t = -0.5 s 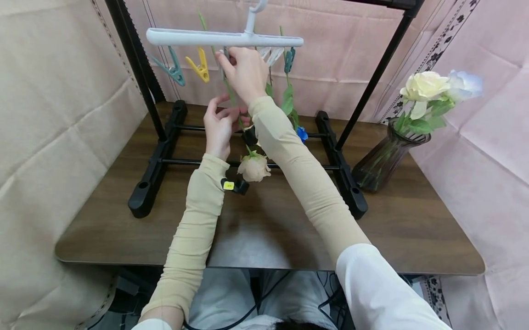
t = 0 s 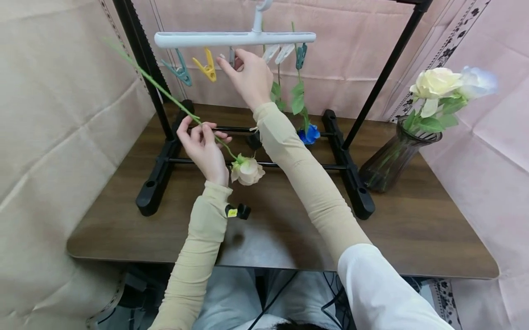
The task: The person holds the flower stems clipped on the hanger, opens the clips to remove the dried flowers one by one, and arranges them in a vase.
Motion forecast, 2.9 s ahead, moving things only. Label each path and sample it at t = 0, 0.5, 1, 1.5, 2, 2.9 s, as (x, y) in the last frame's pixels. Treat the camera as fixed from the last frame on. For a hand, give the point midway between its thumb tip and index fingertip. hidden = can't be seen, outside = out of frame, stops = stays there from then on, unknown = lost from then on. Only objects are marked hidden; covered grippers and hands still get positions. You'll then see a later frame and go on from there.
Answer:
pale pink rose with bare stem: (247, 171) (193, 161) (186, 137) (209, 142) (239, 126) (488, 17)
left hand: (196, 118) (224, 106) (257, 125) (272, 142) (303, 144) (358, 153)
right hand: (224, 65) (262, 84) (278, 118) (284, 143) (316, 126) (433, 85)

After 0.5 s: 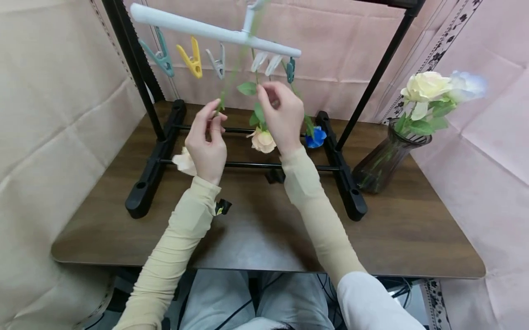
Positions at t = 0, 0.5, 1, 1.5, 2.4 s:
pale pink rose with bare stem: (184, 162) (178, 138) (202, 143) (231, 127) (476, 22)
left hand: (217, 107) (250, 126) (266, 143) (296, 146) (351, 155)
right hand: (255, 85) (271, 119) (277, 144) (309, 128) (424, 89)

